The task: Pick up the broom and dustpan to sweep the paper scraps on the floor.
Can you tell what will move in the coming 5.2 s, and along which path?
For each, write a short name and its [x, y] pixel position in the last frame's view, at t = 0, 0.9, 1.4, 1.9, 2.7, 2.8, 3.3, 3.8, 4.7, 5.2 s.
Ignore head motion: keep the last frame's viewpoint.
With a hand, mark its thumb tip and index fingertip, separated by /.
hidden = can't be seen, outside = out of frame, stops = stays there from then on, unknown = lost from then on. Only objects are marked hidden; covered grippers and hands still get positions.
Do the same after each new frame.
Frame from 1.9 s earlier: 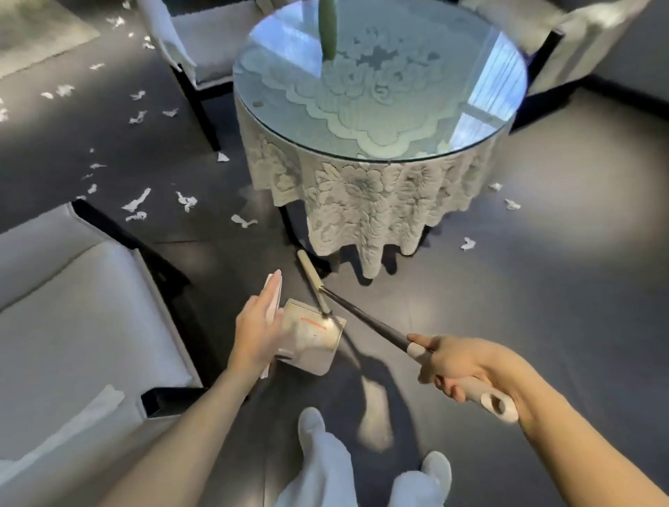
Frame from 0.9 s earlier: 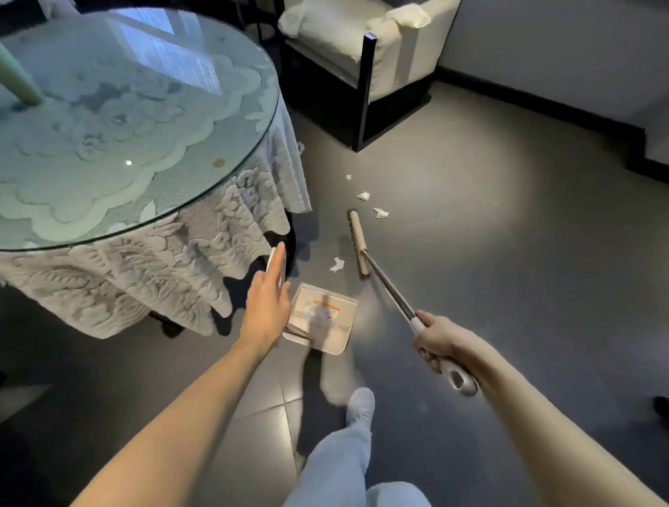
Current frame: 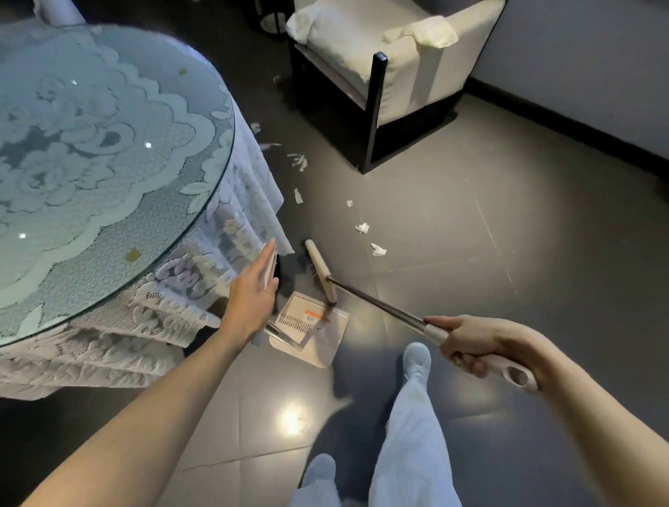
broom with metal handle: [378, 304] [463, 199] [472, 146] [424, 128] [363, 75] [353, 75] [354, 50] [330, 41] outside [258, 3]
beige long-handled dustpan: [309, 329] [435, 204] [437, 175] [405, 149] [364, 107] [356, 100] [341, 71] [312, 53] [264, 13] [248, 0]
wide white paper strip: [269, 145] [269, 145] [269, 145] [269, 145] [269, 145] [269, 145] [269, 145] [269, 145] [269, 145] [256, 139]
left hand: [276, 278]/[273, 238] [405, 164]/[395, 133] [395, 148]/[383, 114] [364, 116]/[353, 87] [322, 105]/[301, 84] [314, 99]/[293, 79] [301, 68]/[281, 47] [277, 44]/[260, 21] [238, 11]/outside [219, 2]/outside
right hand: [447, 351]/[416, 320] [526, 209]/[488, 206] [529, 167]/[498, 157] [463, 146]/[440, 141] [407, 82]/[384, 82] [394, 82]/[374, 84] [398, 44]/[377, 51] [363, 45]/[353, 54] outside outside/[274, 4]

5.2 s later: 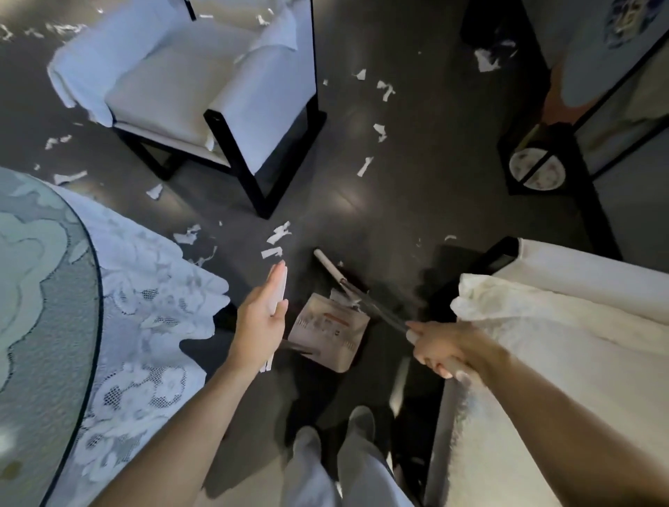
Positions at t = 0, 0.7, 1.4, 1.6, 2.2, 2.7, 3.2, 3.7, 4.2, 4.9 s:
broom with metal handle: [376, 308] [445, 241] [444, 198] [435, 186] [347, 175] [290, 187] [268, 168] [275, 142] [187, 119] [214, 150]
beige long-handled dustpan: [328, 332] [376, 245] [403, 171] [403, 173] [320, 204] [236, 233] [243, 210] [255, 172] [215, 170] [200, 170]
left hand: [281, 302]/[278, 261] [348, 211]/[355, 171] [392, 134]/[403, 100] [387, 143]/[398, 110] [271, 192]/[254, 159] [196, 233]/[166, 201] [201, 206]/[170, 181] [203, 189]/[170, 157] [164, 194]/[123, 178] [151, 188]/[111, 174]
right hand: [420, 350]/[406, 321] [473, 301]/[466, 275] [476, 242]/[463, 239] [475, 227]/[460, 219] [405, 202]/[383, 200] [337, 199]/[331, 206] [309, 174]/[302, 176] [324, 135]/[307, 143] [231, 121]/[219, 123] [251, 124]/[240, 138]

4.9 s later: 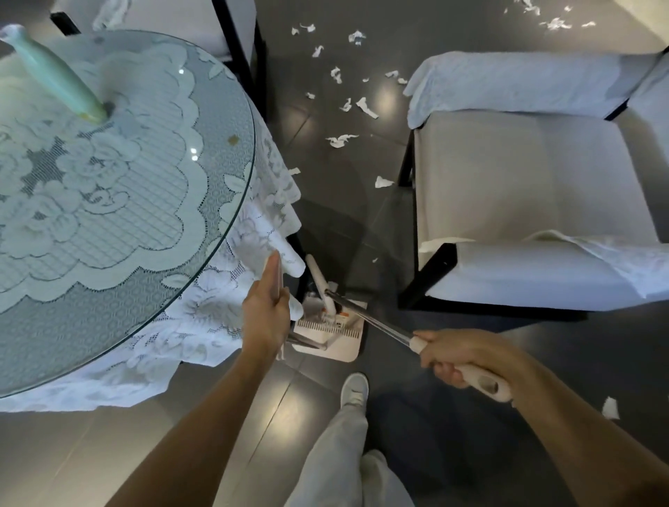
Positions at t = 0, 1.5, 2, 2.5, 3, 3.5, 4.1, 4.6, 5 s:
broom with metal handle: [371, 319] [385, 407] outside outside outside outside outside outside outside
beige long-handled dustpan: [329, 327] [323, 387] [297, 506] outside outside outside outside outside outside
narrow white paper strip: [532, 411] [532, 411] [532, 411] [532, 411] [506, 403] hidden hidden hidden hidden
torn white paper scrap: [610, 409] [610, 409] [610, 409] [610, 409] [610, 409] [610, 409] outside hidden hidden
left hand: [282, 290]/[274, 251] [285, 334]/[291, 291] [293, 432]/[317, 397] [507, 485]/[549, 457] outside outside outside outside outside
right hand: [423, 363]/[409, 337] outside/[422, 451] outside outside outside outside outside outside outside

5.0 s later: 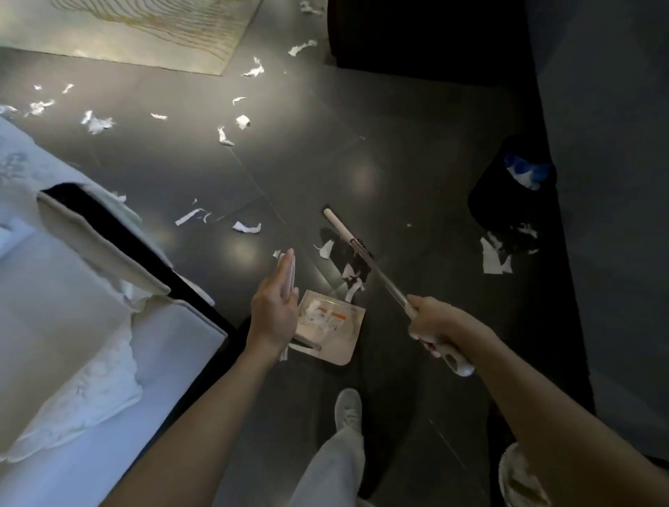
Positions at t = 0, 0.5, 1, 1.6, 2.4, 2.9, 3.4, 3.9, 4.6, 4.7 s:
broom with metal handle: [385, 280] [382, 277] [374, 218] [450, 183] [464, 160] [573, 190] [668, 198] [618, 200] outside outside
beige long-handled dustpan: [327, 327] [334, 286] [349, 244] [398, 187] [426, 145] [516, 156] [571, 167] [587, 161] [576, 159] [578, 156]
triangular white paper scrap: [325, 249] [335, 226] [346, 213] hidden hidden hidden hidden hidden hidden hidden
large white paper piece: [494, 258] [494, 258] [494, 258] [494, 258] [494, 258] [494, 258] [494, 258] [494, 258] [593, 164] [594, 160]
ragged white paper shred: [526, 230] [526, 230] [526, 230] [526, 230] [526, 230] [526, 230] [526, 230] [651, 140] [627, 152] [627, 152]
left hand: [292, 288]/[284, 249] [298, 254]/[288, 217] [297, 220]/[283, 188] [357, 159]/[354, 123] [412, 111]/[424, 78] [498, 123]/[522, 86] [553, 136]/[581, 101] [577, 125]/[602, 96] [571, 122]/[597, 93] [571, 119]/[595, 90]
right hand: [409, 329]/[405, 298] [434, 319]/[421, 292] [407, 247]/[397, 237] [493, 218]/[479, 199] [500, 190]/[491, 182] [596, 233]/[594, 221] outside [633, 227]/[626, 220] outside outside

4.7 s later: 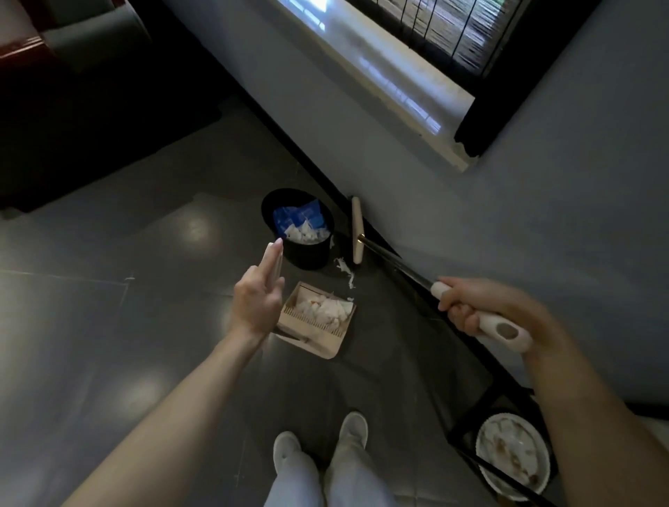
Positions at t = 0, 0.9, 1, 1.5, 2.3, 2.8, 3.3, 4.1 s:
broom with metal handle: [400, 266] [397, 265] [397, 254] [388, 320] [352, 376] [253, 417] [111, 383] [9, 256]
beige long-handled dustpan: [316, 320] [330, 302] [330, 304] [326, 317] [294, 361] [198, 402] [35, 414] outside
large white paper piece: [333, 313] [345, 295] [346, 296] [342, 308] hidden hidden hidden hidden
ragged white paper shred: [345, 271] [345, 271] [345, 271] [353, 288] hidden hidden hidden hidden
left hand: [277, 279]/[272, 236] [289, 269]/[282, 227] [288, 272]/[282, 230] [298, 270]/[296, 228] [281, 296]/[277, 256] [160, 359]/[145, 322] outside outside
right hand: [443, 306]/[433, 274] [451, 303]/[435, 275] [452, 296]/[435, 266] [421, 372]/[411, 334] [383, 438]/[379, 390] [302, 484]/[295, 415] [181, 419]/[174, 361] [72, 265]/[61, 241]

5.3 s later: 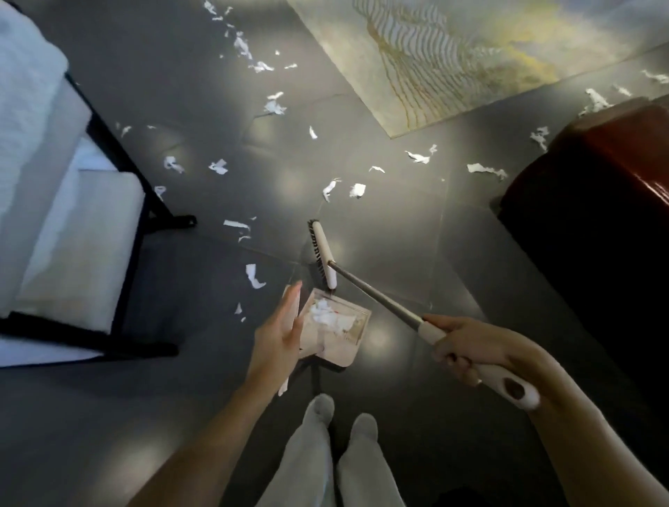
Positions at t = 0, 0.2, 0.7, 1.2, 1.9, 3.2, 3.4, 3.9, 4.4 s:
broom with metal handle: [379, 298] [322, 289] [223, 285] [190, 314] [208, 142] [172, 45] [170, 44] [160, 8] [132, 28]
beige long-handled dustpan: [332, 328] [285, 344] [155, 370] [130, 334] [159, 191] [153, 74] [152, 67] [157, 37] [132, 40]
left hand: [304, 306]/[300, 279] [238, 348]/[228, 317] [99, 386]/[78, 357] [87, 313]/[76, 279] [114, 179]/[99, 152] [121, 63]/[104, 44] [120, 52]/[101, 33] [121, 42]/[100, 18] [92, 41]/[67, 26]
right hand: [430, 355]/[414, 319] [366, 333]/[353, 320] [265, 321]/[263, 316] [257, 329]/[236, 317] [244, 160]/[235, 160] [194, 56]/[192, 59] [193, 54]/[189, 55] [189, 4]/[184, 8] [159, 23]/[155, 34]

